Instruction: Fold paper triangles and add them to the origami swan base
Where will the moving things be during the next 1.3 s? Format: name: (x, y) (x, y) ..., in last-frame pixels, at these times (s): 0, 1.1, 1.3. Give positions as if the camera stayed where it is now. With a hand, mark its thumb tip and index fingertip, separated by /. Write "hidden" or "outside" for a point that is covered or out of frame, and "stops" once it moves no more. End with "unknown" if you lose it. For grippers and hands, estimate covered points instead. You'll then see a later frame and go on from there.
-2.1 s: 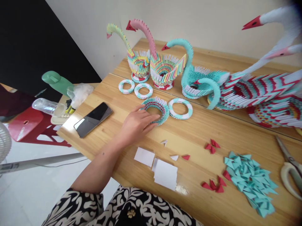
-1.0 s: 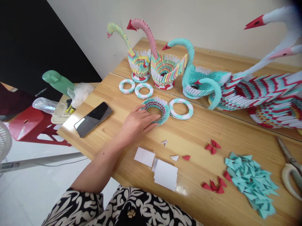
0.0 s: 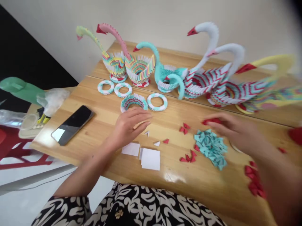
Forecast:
left hand: (150, 122)/(155, 117) (173, 130)/(177, 126) (174, 129)/(175, 128)

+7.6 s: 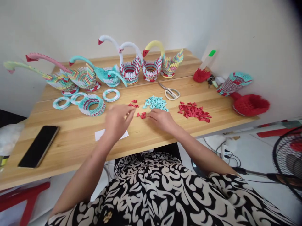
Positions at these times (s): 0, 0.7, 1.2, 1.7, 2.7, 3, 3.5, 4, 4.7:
small bunch of red paper triangles: (143, 116) (155, 115) (187, 113) hidden hidden hidden hidden hidden hidden
right hand: (151, 117)/(148, 118) (154, 116)/(153, 116) (188, 111)/(185, 111) (155, 122)/(152, 117) (177, 114)/(173, 115) (178, 115)/(174, 114) (148, 116)/(148, 118) (184, 114)/(180, 117) (176, 102)/(172, 101)

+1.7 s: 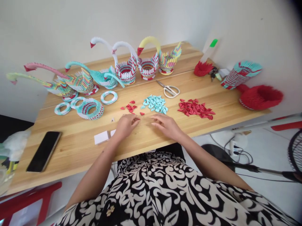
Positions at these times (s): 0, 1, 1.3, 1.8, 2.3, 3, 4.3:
left hand: (139, 121)/(139, 121) (136, 115)/(138, 113) (142, 113)/(142, 115) (130, 111)/(132, 111) (115, 106)/(117, 106) (118, 109)/(120, 108) (119, 109)/(121, 104)
right hand: (152, 123)/(149, 118) (175, 114)/(171, 115) (176, 114)/(172, 113) (146, 116)/(146, 118) (182, 113)/(179, 116) (174, 100)/(170, 99) (131, 117)/(129, 108)

